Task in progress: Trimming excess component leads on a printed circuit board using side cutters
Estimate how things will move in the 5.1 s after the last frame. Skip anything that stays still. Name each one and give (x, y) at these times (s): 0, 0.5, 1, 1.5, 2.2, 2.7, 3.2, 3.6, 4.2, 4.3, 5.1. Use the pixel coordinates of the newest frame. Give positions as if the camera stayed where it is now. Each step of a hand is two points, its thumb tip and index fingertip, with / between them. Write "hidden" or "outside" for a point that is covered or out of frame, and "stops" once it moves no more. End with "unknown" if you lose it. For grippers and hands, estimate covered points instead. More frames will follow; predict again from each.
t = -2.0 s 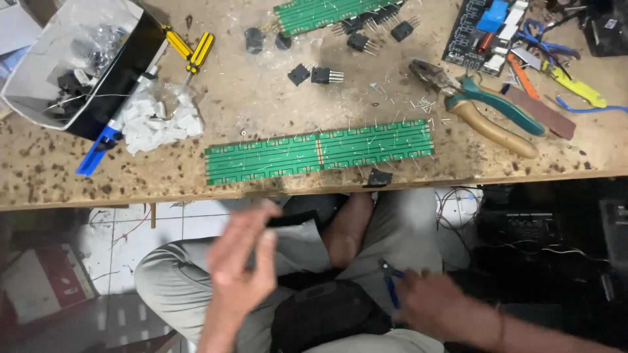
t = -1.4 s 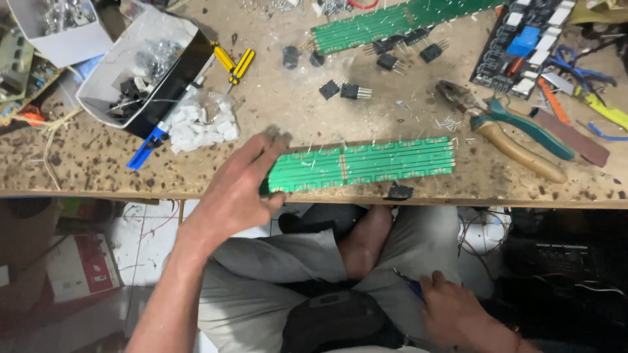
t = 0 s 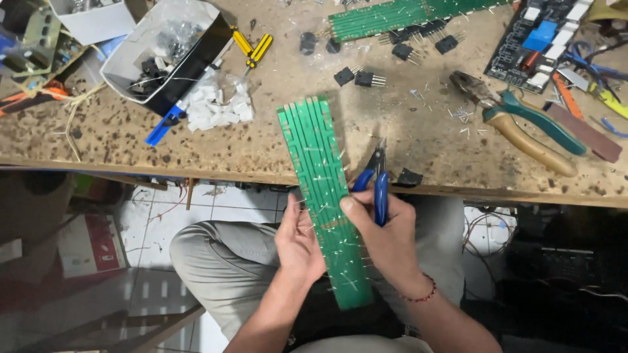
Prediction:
long green circuit board: (328, 210) (282, 153) (262, 104) (242, 122) (241, 122) (250, 112) (263, 93) (268, 98) (277, 94) (278, 95) (283, 91)
blue-handled side cutters: (376, 175) (427, 201) (380, 181) (363, 176) (362, 173) (367, 170) (386, 138) (371, 142) (372, 144) (373, 143) (371, 128)
left hand: (295, 200)/(326, 192) (253, 141)/(288, 106) (239, 101)/(250, 42) (204, 119)/(221, 53) (203, 119)/(217, 54) (213, 103)/(233, 40) (232, 84)/(249, 27) (230, 89)/(260, 33) (244, 81)/(270, 20) (248, 78)/(274, 21) (257, 74)/(283, 24)
right hand: (342, 201)/(348, 203) (405, 207)/(406, 195) (369, 202)/(394, 188) (349, 191)/(372, 180) (346, 188)/(376, 182) (354, 185)/(388, 181) (370, 152)/(393, 149) (356, 158)/(379, 152) (355, 165)/(392, 156) (357, 164)/(392, 155) (365, 152)/(382, 129)

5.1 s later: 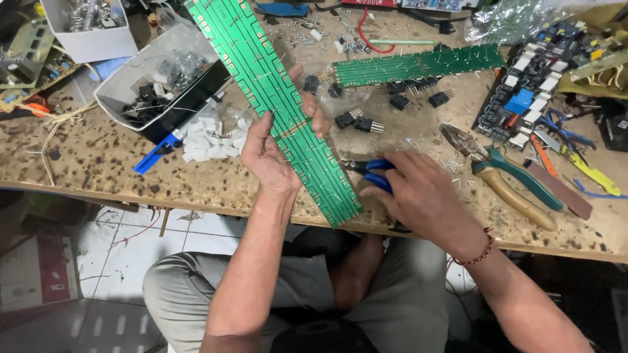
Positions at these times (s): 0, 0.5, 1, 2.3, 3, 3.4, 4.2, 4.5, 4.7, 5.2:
long green circuit board: (291, 130) (294, 130) (298, 129) (297, 133) (304, 134) (312, 133) (314, 129) (307, 127) (311, 130) (315, 131)
blue-handled side cutters: (372, 171) (369, 169) (370, 170) (366, 164) (366, 167) (370, 163) (369, 160) (389, 139) (391, 138) (375, 153)
left hand: (271, 115)/(300, 70) (273, 113)/(304, 71) (275, 110)/(311, 71) (277, 111)/(322, 75) (283, 111)/(333, 82) (296, 110)/(343, 84) (301, 106)/(344, 80) (290, 105)/(333, 75) (291, 108)/(334, 76) (294, 111)/(334, 80)
right hand: (365, 194)/(383, 173) (357, 192)/(385, 176) (360, 194)/(387, 175) (349, 187)/(378, 163) (348, 187)/(382, 167) (354, 180)/(392, 166) (361, 166)/(384, 159) (369, 149)/(392, 143) (387, 147)/(408, 140) (362, 161)/(392, 156)

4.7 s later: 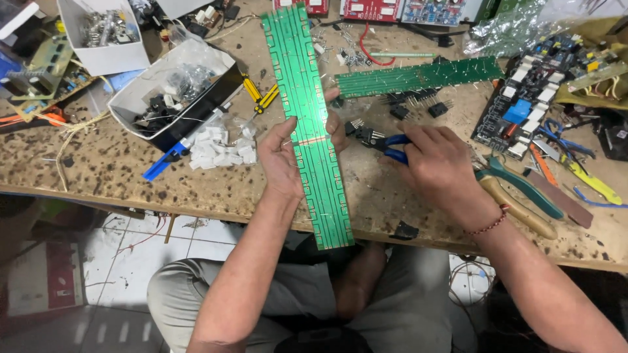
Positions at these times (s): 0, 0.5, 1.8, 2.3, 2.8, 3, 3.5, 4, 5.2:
long green circuit board: (313, 140) (317, 140) (320, 140) (317, 143) (323, 146) (324, 148) (326, 148) (332, 151) (333, 152)
blue-handled side cutters: (391, 147) (375, 162) (373, 155) (374, 154) (373, 155) (375, 156) (380, 147) (386, 145) (381, 150)
left hand: (294, 119)/(336, 89) (297, 122)/(336, 92) (304, 120)/(342, 92) (303, 121)/(341, 96) (310, 120)/(352, 100) (314, 122)/(356, 105) (316, 123)/(354, 102) (327, 130)/(362, 112) (327, 129)/(363, 112)
right hand: (387, 156)/(408, 149) (363, 170)/(393, 165) (358, 166)/(390, 162) (358, 166)/(389, 161) (359, 166)/(394, 158) (364, 167)/(398, 159) (368, 161)/(399, 152) (373, 162)/(402, 155) (372, 162)/(397, 154)

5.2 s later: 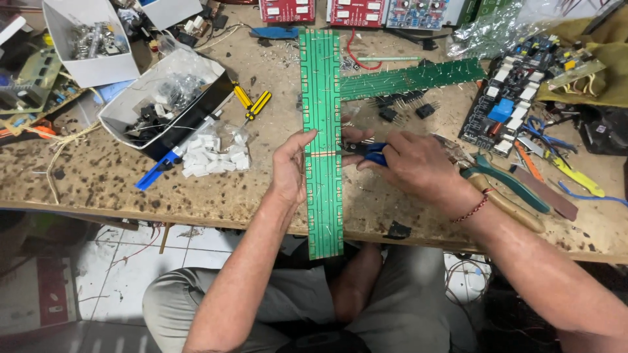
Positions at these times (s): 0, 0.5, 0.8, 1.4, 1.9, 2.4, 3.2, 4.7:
long green circuit board: (324, 154) (329, 157) (327, 157) (326, 154) (328, 157) (330, 155) (338, 162) (333, 165)
blue-handled side cutters: (371, 151) (374, 154) (371, 154) (370, 160) (364, 163) (369, 159) (375, 162) (386, 149)
left hand: (317, 132)/(352, 115) (323, 135)/(352, 118) (322, 132)/(354, 118) (321, 129)/(346, 114) (322, 133)/(347, 120) (325, 133)/(347, 118) (330, 131)/(326, 126) (311, 143)/(319, 136)
right hand: (362, 163)/(387, 154) (364, 165)/(393, 157) (383, 155)/(395, 162) (356, 173)/(384, 165) (354, 176)/(385, 172) (363, 170)/(391, 171) (398, 150)/(402, 163) (380, 158)/(413, 159)

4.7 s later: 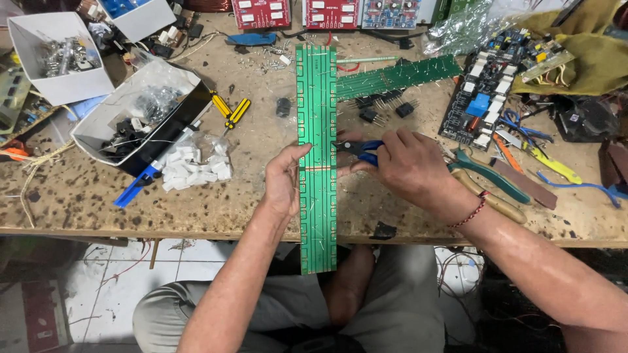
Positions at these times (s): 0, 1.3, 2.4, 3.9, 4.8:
long green circuit board: (317, 169) (318, 168) (321, 174) (321, 173) (323, 180)
blue-handled side cutters: (365, 150) (368, 154) (370, 145) (377, 135) (383, 139)
left hand: (293, 148)/(301, 140) (301, 147)/(297, 136) (314, 138)/(344, 135) (312, 144)/(345, 150) (323, 143)/(355, 148)
right hand: (360, 159)/(392, 159) (350, 162)/(386, 189) (368, 145)/(390, 150) (364, 148)/(390, 147) (385, 141)/(404, 142)

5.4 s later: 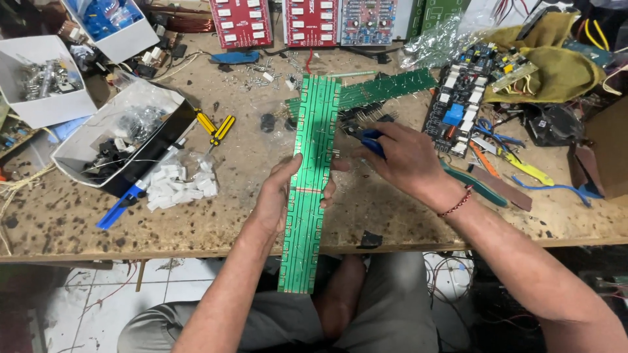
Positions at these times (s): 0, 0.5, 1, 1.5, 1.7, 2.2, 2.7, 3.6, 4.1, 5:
left hand: (303, 153)/(331, 157) (307, 156)/(336, 161) (310, 160)/(345, 163) (310, 158)/(341, 162) stops
right hand: (354, 148)/(377, 148) (361, 146)/(386, 145) (376, 138)/(391, 143) (373, 142)/(393, 141) (364, 141)/(387, 141) (362, 138)/(387, 139) (362, 140)/(387, 139) (361, 141)/(385, 141) (368, 139)/(391, 144) (360, 138)/(384, 142)

